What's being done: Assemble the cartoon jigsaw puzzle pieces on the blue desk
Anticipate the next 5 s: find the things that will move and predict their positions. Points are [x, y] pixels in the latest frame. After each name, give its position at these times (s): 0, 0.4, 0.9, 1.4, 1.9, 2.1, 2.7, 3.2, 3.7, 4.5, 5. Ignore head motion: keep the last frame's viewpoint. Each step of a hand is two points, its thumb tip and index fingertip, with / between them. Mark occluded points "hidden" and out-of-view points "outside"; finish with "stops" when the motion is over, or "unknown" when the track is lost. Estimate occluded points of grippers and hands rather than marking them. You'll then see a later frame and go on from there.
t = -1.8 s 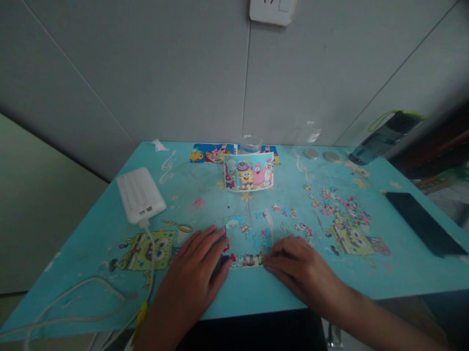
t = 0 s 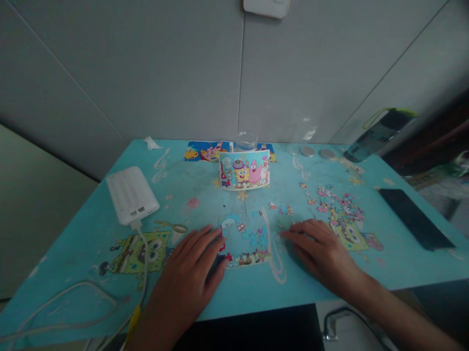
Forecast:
pink patterned edge puzzle piece: [289, 211] [289, 211] [290, 210] [284, 244] [272, 253] stops
blue and magenta puzzle piece: [259, 232] [259, 232] [259, 232] [259, 232] [259, 232] [259, 232] [259, 232] [263, 231] [293, 208] stops
right hand: [295, 245]/[282, 236] [321, 228]/[313, 221] [294, 214]/[289, 208] [287, 241]/[284, 243] [277, 251]/[272, 254] [275, 250]/[272, 251] [276, 233]/[270, 234] [269, 235]/[266, 232] [302, 208]/[292, 207] [295, 204]/[287, 204] [296, 203]/[290, 203]

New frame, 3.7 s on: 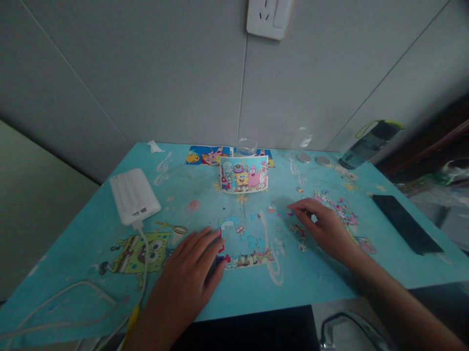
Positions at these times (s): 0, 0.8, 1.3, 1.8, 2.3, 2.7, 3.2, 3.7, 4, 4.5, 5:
blue and magenta puzzle piece: [289, 212] [287, 213] [288, 211] [280, 214] [279, 215] [279, 215] [279, 215] [279, 215] [283, 215] stops
right hand: [298, 212]/[289, 210] [291, 207]/[284, 207] [293, 206]/[287, 207] [284, 215]/[281, 211] [283, 215]/[273, 208] [292, 215]/[282, 206] [293, 217]/[282, 213] [292, 212]/[290, 214] [287, 210]/[283, 212] [286, 212]/[283, 214] [285, 209]/[280, 210]

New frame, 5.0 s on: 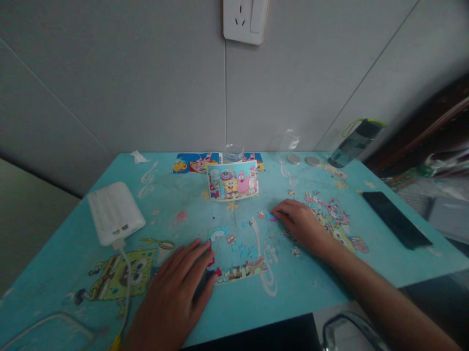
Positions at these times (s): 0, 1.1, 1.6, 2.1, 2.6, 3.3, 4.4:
white multicolored puzzle piece: [296, 252] [296, 252] [295, 252] [294, 254] [270, 264] stops
right hand: [277, 214]/[272, 216] [296, 218]/[288, 216] [301, 253]/[293, 244] [300, 257]/[296, 252] [279, 261]/[274, 262] [278, 268]/[270, 266] [308, 237]/[302, 232]

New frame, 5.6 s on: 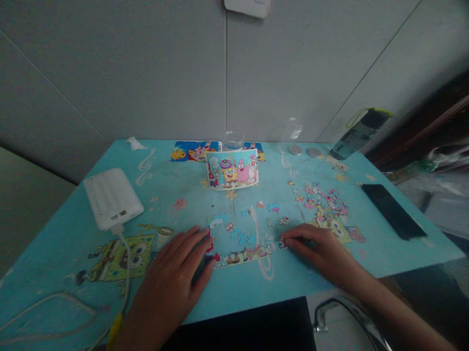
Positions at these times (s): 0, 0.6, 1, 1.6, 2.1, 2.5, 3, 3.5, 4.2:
red and white puzzle piece: [282, 243] [273, 246] stops
pale pink and blue puzzle piece: [260, 205] [260, 205] [260, 205] [260, 205] [260, 205] [260, 205] [260, 205] [257, 198] [255, 192]
right hand: [289, 241]/[282, 240] [280, 245]/[274, 242] [281, 250]/[272, 246] [292, 243]/[281, 238] [291, 244]/[282, 239] [291, 243]/[281, 237] [276, 235]/[268, 224] [263, 214]/[255, 206] [248, 244]/[232, 228]

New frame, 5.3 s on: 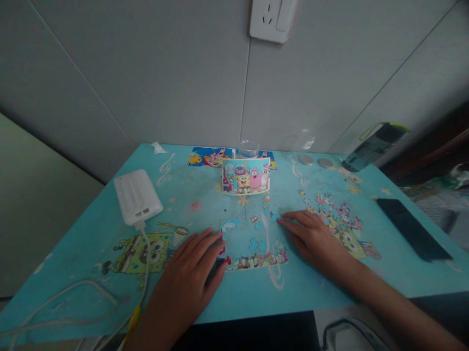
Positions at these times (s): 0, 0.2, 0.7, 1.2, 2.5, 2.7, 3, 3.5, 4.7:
right hand: [293, 231]/[277, 223] [279, 227]/[269, 221] [256, 221]/[255, 223] [262, 215]/[258, 219] [284, 229]/[276, 228] [283, 231]/[275, 228] [282, 233]/[275, 230] [285, 234]/[274, 228] [271, 201]/[262, 199]

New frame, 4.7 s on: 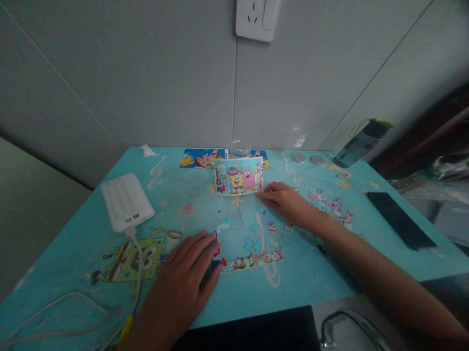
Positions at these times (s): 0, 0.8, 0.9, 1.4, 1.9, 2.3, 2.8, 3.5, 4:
pale pink and blue puzzle piece: [260, 196] [273, 204] [274, 206] stops
white and dark patterned puzzle piece: [289, 228] [289, 228] [289, 228] [289, 228] [289, 228] [288, 228] [286, 229] [284, 232] [274, 234]
right hand: [265, 200]/[256, 198] [276, 207]/[269, 204] [280, 207]/[272, 202] [275, 209]/[272, 208] [281, 206]/[273, 202] [294, 230]/[291, 228] [289, 233]/[285, 225] [292, 237]/[283, 234] [277, 235]/[272, 236]

